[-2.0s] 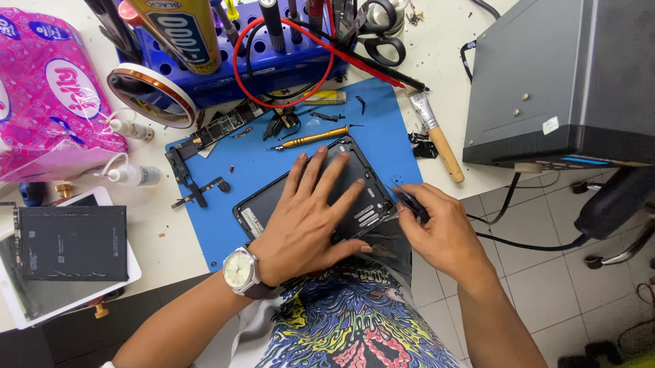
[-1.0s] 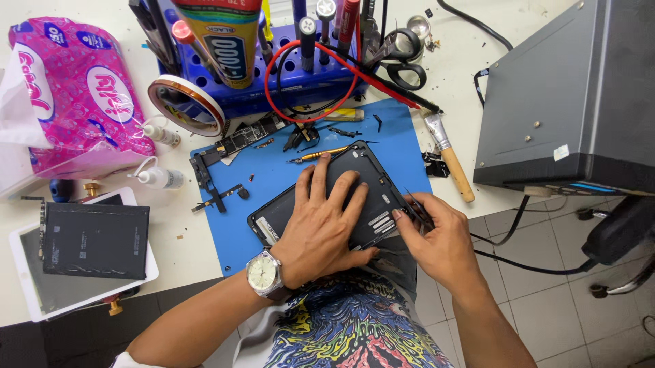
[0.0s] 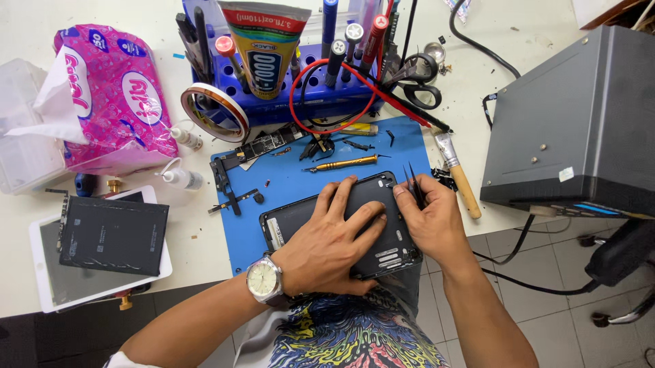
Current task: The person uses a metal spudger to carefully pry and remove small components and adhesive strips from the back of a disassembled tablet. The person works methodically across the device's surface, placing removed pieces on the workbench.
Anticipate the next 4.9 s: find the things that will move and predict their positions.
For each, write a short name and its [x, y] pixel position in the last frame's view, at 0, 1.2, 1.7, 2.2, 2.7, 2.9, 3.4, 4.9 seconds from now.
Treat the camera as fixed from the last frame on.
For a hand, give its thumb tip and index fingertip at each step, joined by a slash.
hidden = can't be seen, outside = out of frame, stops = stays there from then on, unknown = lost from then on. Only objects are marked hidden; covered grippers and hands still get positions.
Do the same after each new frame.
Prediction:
metal tweezers / spudger: [416, 188] [410, 191] [400, 190] [390, 190] [368, 191] [395, 189] [341, 191] [313, 196]
left hand: [376, 286]/[380, 217] [365, 285]/[382, 229] [364, 284]/[381, 230] [366, 284]/[381, 230] [365, 283]/[380, 230] [365, 285]/[378, 234] [352, 288]/[352, 234] [341, 288]/[347, 242]
right hand: [397, 188]/[397, 197] [407, 191]/[405, 187] [395, 187]/[395, 188] [389, 188]/[391, 192] [366, 190]/[370, 191] [398, 191]/[396, 193] [341, 192]/[347, 194] [316, 194]/[321, 197]

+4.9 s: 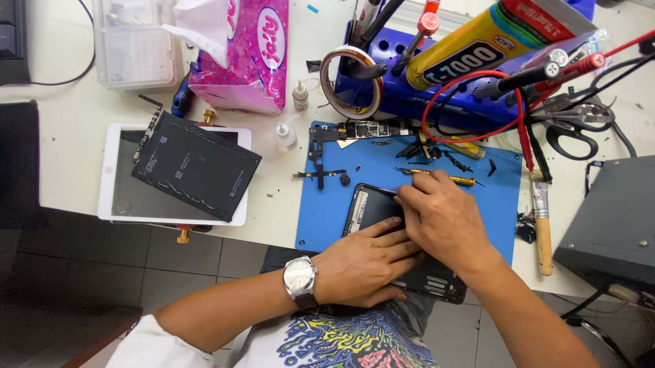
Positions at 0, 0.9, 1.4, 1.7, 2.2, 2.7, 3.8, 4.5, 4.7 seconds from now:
metal tweezers / spudger: [401, 197] [377, 198] hidden hidden hidden [379, 201] [374, 201] hidden hidden
left hand: [405, 297]/[423, 255] [402, 296]/[405, 266] [401, 295]/[403, 265] [400, 295]/[395, 269] [399, 296]/[397, 269] [386, 283]/[369, 229] [378, 284]/[355, 202] stops
right hand: [406, 196]/[409, 201] [377, 199]/[382, 199] [382, 199]/[386, 202] [386, 197]/[388, 204] [381, 198]/[385, 202] [380, 200]/[384, 197] [378, 203]/[383, 205] [381, 197]/[384, 202] [382, 197]/[383, 201]

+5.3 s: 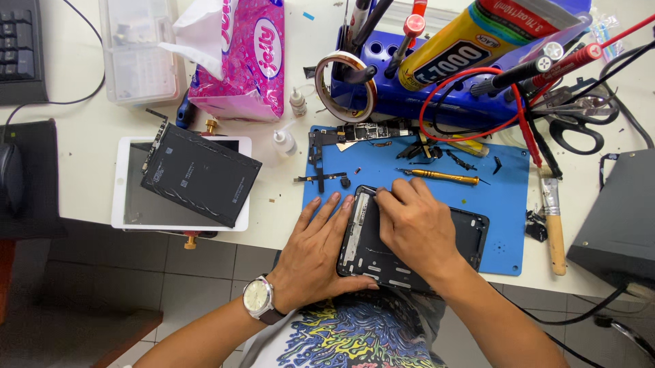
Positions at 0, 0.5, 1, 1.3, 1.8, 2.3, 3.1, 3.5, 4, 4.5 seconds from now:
metal tweezers / spudger: hidden [377, 209] [371, 222] [369, 223] [369, 226] [361, 261] [367, 268] [367, 268] [380, 276] [385, 280]
left hand: [378, 286]/[351, 201] [375, 294]/[350, 201] [376, 289]/[350, 202] [377, 289]/[351, 202] [377, 292]/[353, 204] [376, 286]/[353, 205] [377, 287]/[359, 213] stops
right hand: [382, 198]/[384, 200] [380, 210]/[384, 211] [378, 224]/[380, 225] [378, 229]/[379, 228] [380, 229]/[382, 235] [370, 267]/[368, 272] [376, 270]/[378, 279] [376, 270]/[378, 276] [395, 278]/[386, 280] [395, 285]/[389, 278]

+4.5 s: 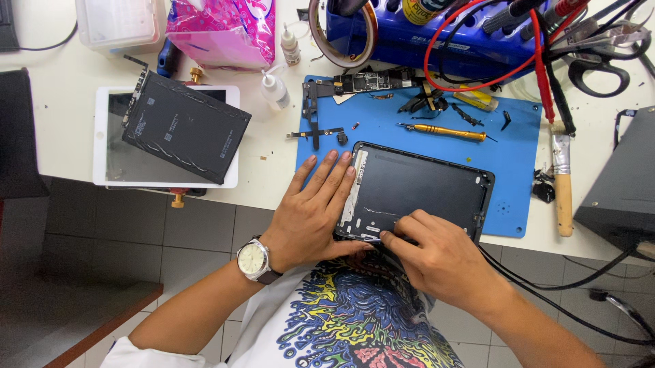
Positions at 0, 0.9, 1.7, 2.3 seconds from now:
metal tweezers / spudger: [381, 238] [366, 238] [361, 239] [369, 226]
right hand: [392, 242]/[386, 236] [371, 239]/[378, 243] [383, 245]/[372, 252] [382, 232]/[372, 225]

